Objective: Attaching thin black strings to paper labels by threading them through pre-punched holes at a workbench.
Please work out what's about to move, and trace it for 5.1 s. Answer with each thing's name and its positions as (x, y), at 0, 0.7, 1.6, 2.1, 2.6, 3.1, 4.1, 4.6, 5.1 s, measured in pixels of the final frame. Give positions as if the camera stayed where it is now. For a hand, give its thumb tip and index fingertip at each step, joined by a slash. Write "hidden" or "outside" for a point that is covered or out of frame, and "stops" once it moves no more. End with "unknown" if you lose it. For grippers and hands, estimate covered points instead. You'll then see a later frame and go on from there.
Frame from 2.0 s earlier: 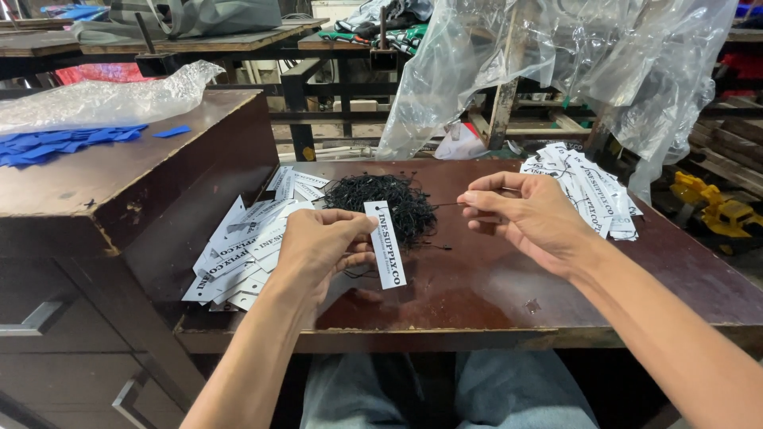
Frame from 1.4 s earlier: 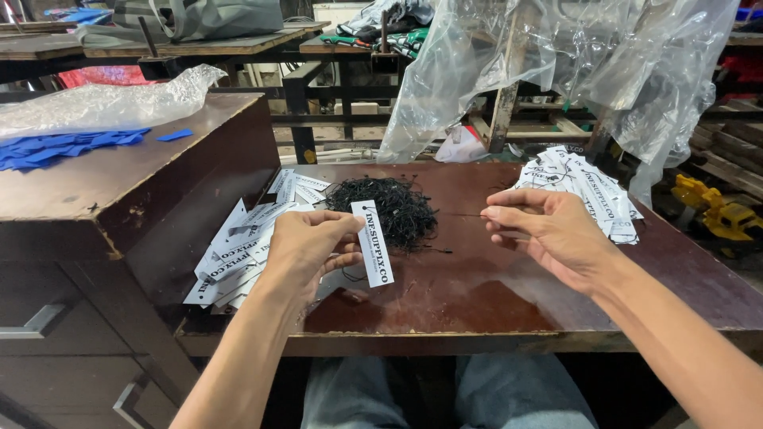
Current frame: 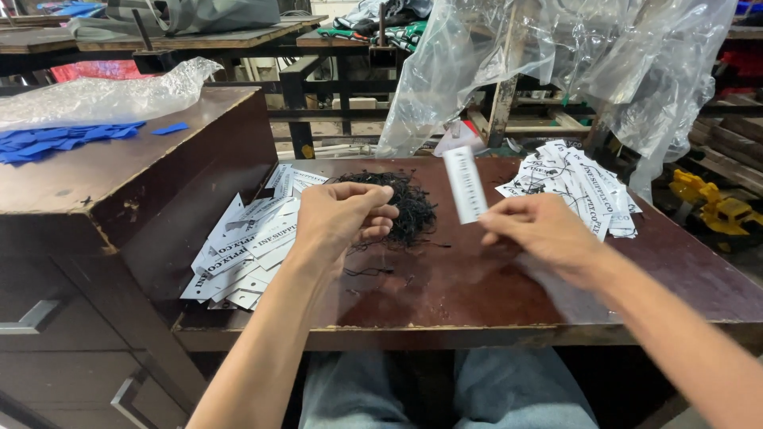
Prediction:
white printed paper label: (465, 185) (595, 187) (590, 194) stops
thin black string: (365, 272) (365, 272) (365, 272) (365, 272) (365, 272) (365, 272) (382, 254) (392, 245) (402, 242)
left hand: (391, 191)/(386, 196) (365, 221)/(362, 222) (301, 231)/(302, 223) (273, 229)/(278, 219) (294, 229)/(299, 220) (351, 240)/(356, 234) (417, 275)/(422, 282) (402, 275)/(412, 274) (386, 282)/(392, 291)
right hand: (482, 219)/(478, 222) (601, 199)/(602, 208) (422, 249)/(416, 248) (407, 249)/(408, 251) (411, 248)/(413, 254) (414, 254)/(422, 251) (378, 249)/(389, 270) (389, 220)/(388, 227) (412, 196)/(409, 204)

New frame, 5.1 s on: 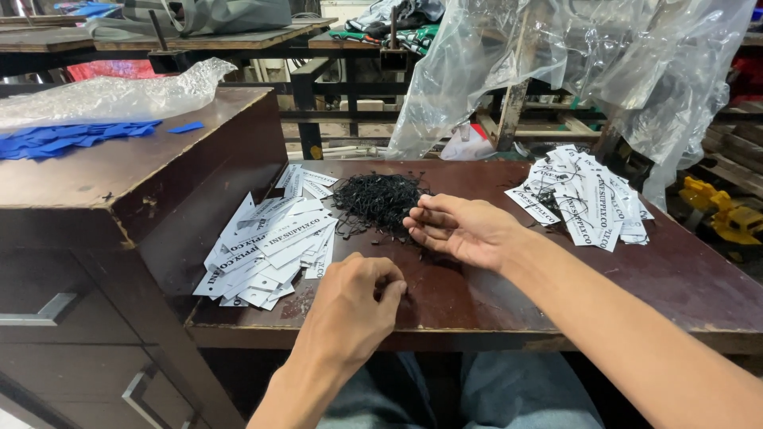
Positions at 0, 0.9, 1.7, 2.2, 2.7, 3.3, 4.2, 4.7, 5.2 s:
white printed paper label: hidden hidden hidden hidden (377, 223) (393, 223) (386, 230) (389, 227) (390, 245)
thin black string: (412, 244) (489, 268) (505, 268) (494, 269) (456, 276) (453, 275) (434, 248) (434, 251) (443, 252)
left hand: (397, 284)/(402, 293) (319, 235)/(310, 219) (317, 234)/(308, 215) (320, 232)/(315, 214) (388, 233)/(367, 210) (403, 242)/(401, 221) (377, 241)/(388, 232) (385, 241)/(389, 238) (392, 238)/(397, 242)
right hand: (423, 199)/(420, 207) (449, 242)/(447, 243) (453, 222)/(443, 221) (431, 222)/(423, 228) (414, 207)/(410, 218) (415, 210)/(413, 223) (411, 218)/(411, 231) stops

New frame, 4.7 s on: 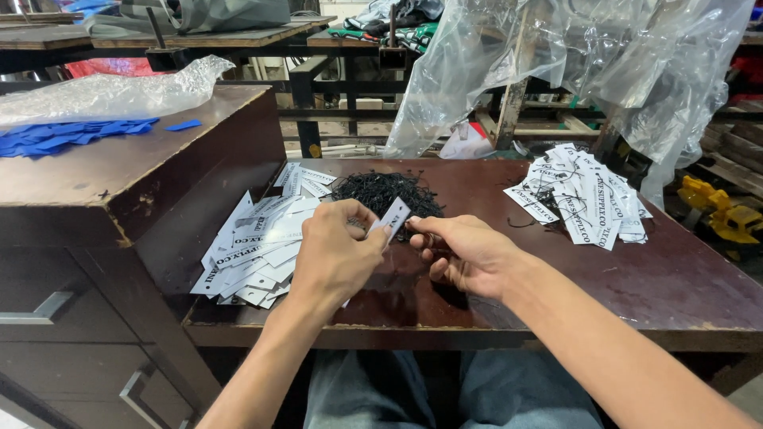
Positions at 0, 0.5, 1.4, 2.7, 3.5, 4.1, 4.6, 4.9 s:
white printed paper label: (387, 225) (388, 243) (384, 245) (368, 238) (356, 236) (363, 234) (394, 233) (405, 233)
thin black string: (433, 249) (442, 250) (459, 280) (424, 224) (455, 219) (380, 209) (410, 204) (419, 205)
white printed paper label: hidden (353, 292) (354, 295) (340, 292) (329, 290) (333, 286) (363, 291) (367, 294)
left hand: (384, 240)/(387, 236) (391, 236)/(396, 240) (384, 237)/(391, 237) (370, 231)/(371, 233) (358, 224)/(358, 234) (365, 217)/(364, 234) (396, 223)/(399, 233) (398, 223)/(397, 234)
right hand: (411, 222)/(411, 232) (414, 221)/(412, 232) (398, 223)/(407, 233) (438, 209)/(431, 207) (490, 226)/(483, 222) (513, 254)/(507, 252) (417, 260)/(412, 258) (416, 236)/(410, 240)

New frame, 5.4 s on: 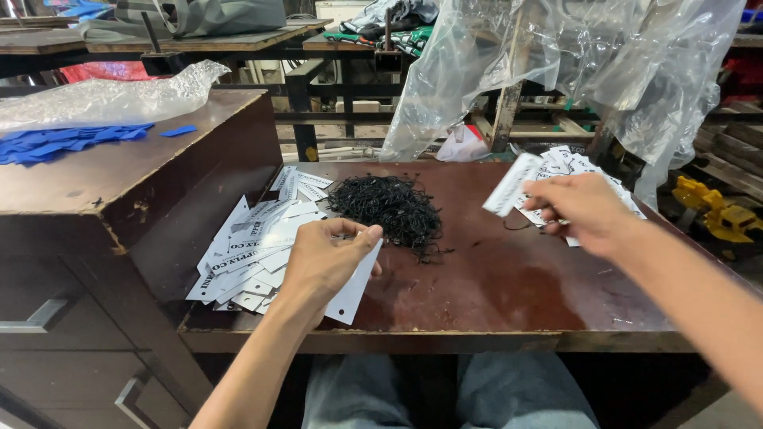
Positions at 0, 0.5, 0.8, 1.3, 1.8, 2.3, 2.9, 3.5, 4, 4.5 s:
white printed paper label: (514, 185) (580, 194) (572, 200) (567, 208) stops
white printed paper label: (354, 282) (334, 266) (321, 263) (289, 259) (279, 248) (311, 237) (347, 274) (399, 261) (395, 263) (362, 280)
thin black string: hidden hidden hidden hidden (342, 239) (352, 238) (395, 279) (420, 249) (431, 236) (430, 250)
left hand: (379, 226)/(376, 242) (329, 238)/(337, 227) (315, 226)/(309, 217) (304, 228)/(299, 215) (307, 237)/(297, 221) (328, 235)/(327, 234) (388, 245)/(386, 243) (422, 279)/(423, 277) (418, 277)/(421, 274) (372, 211)/(362, 241)
right hand: (524, 189)/(525, 197) (589, 196)/(593, 201) (583, 201)/(584, 210) (428, 239)/(429, 240) (347, 239)/(343, 236) (361, 237)/(360, 241) (397, 283)/(389, 272) (412, 214)/(406, 220) (449, 187)/(441, 191) (436, 203)/(430, 211)

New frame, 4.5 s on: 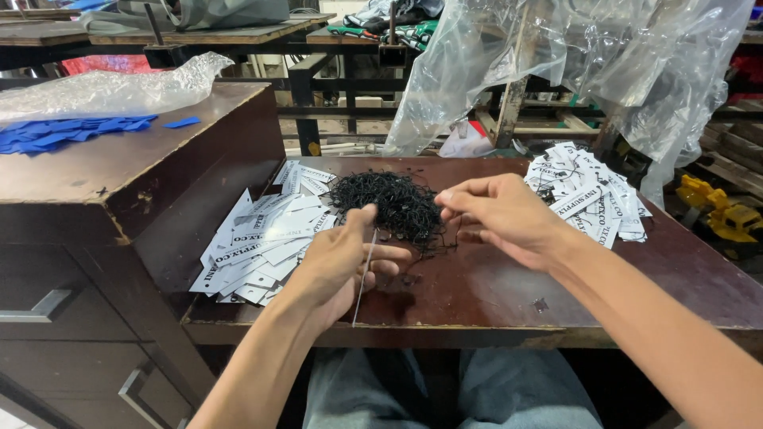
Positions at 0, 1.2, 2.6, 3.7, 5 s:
white printed paper label: (365, 274) (377, 240) (406, 250) (413, 245) (428, 285)
thin black string: (434, 244) (427, 268) (431, 275) (436, 271) (420, 244)
left hand: (376, 205)/(366, 235) (357, 220)/(338, 231) (416, 261)/(410, 243) (420, 255)/(415, 236) (420, 254)/(412, 240)
right hand: (440, 198)/(434, 205) (415, 238)/(402, 241) (423, 229)/(418, 230) (417, 249)/(412, 246) (418, 231)/(413, 251)

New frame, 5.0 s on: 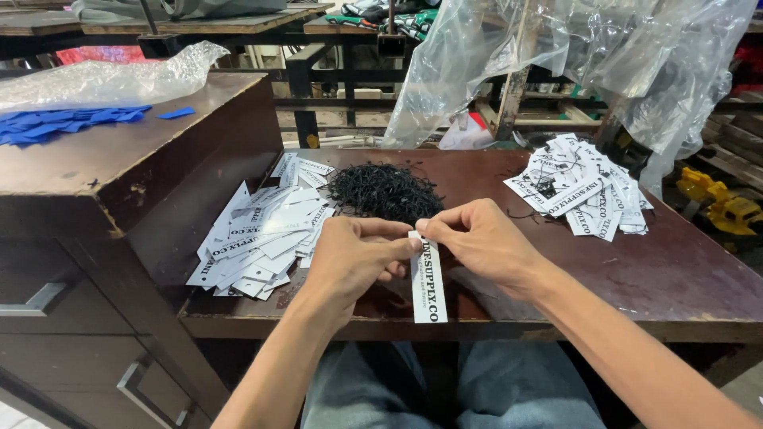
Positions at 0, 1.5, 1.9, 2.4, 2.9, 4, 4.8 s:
white printed paper label: (427, 278) (409, 254) (397, 243) (379, 236) (373, 234) (396, 222) (512, 184)
thin black string: (418, 236) (413, 226) (416, 221) (422, 213) (442, 213) (371, 196) hidden
left hand: (419, 247)/(410, 232) (389, 237)/(386, 229) (373, 232)/(372, 223) (356, 228)/(350, 218) (350, 225)/(341, 218) (371, 208)/(361, 207) (373, 212)/(372, 217)
right hand: (417, 223)/(411, 243) (424, 218)/(422, 221) (438, 215)/(435, 218) (457, 205)/(455, 207) (481, 205)/(477, 206) (435, 244)/(429, 242) (537, 206)/(534, 205)

